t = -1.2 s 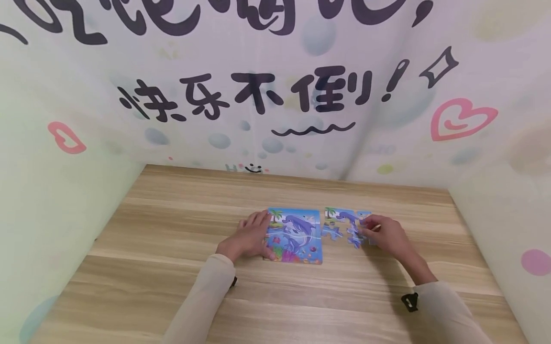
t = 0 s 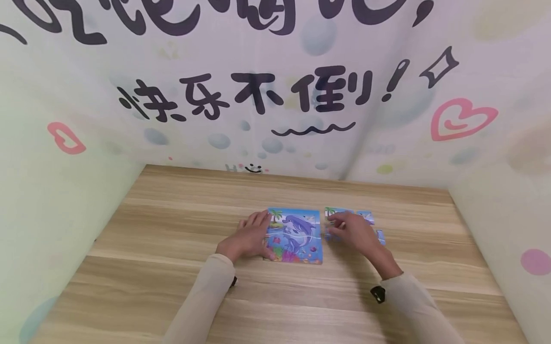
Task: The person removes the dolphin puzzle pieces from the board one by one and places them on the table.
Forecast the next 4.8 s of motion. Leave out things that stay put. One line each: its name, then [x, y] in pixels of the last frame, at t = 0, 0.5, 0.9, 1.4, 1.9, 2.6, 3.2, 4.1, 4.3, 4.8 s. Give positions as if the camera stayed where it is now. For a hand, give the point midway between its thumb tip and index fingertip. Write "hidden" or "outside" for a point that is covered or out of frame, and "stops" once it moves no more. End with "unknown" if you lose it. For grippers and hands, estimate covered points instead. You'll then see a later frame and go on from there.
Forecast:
puzzle piece with green and orange coral: [275, 250] [275, 250] [277, 249] [278, 244] [318, 244] [336, 254] [334, 253] hidden hidden hidden
right hand: [325, 227] [285, 242] [280, 247] [285, 239] [323, 240] [339, 252] [337, 249] [294, 250] [293, 250] [306, 243]

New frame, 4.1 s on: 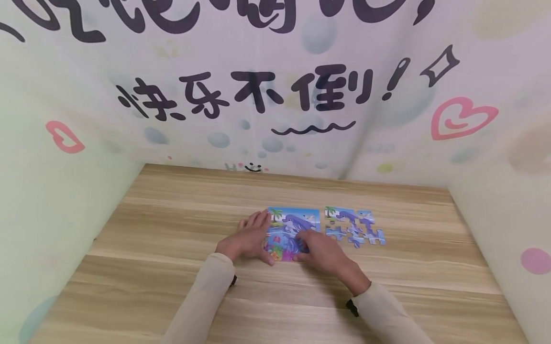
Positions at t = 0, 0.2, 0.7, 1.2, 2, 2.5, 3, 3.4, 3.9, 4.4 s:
puzzle piece with magenta coral: [291, 253] [291, 252] [298, 250] [342, 252] [359, 257] stops
right hand: [293, 249] [293, 249] [306, 242] [347, 247] [363, 253] [362, 254] [357, 239] [326, 243] [309, 249] [309, 252]

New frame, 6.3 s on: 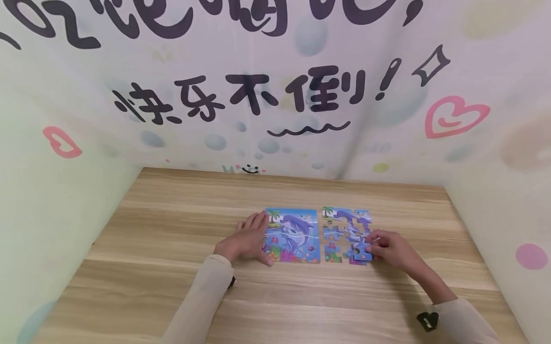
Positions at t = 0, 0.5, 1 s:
blue corner puzzle piece with red fish: [362, 250] [380, 256] hidden
right hand: [365, 247] [380, 252] unknown

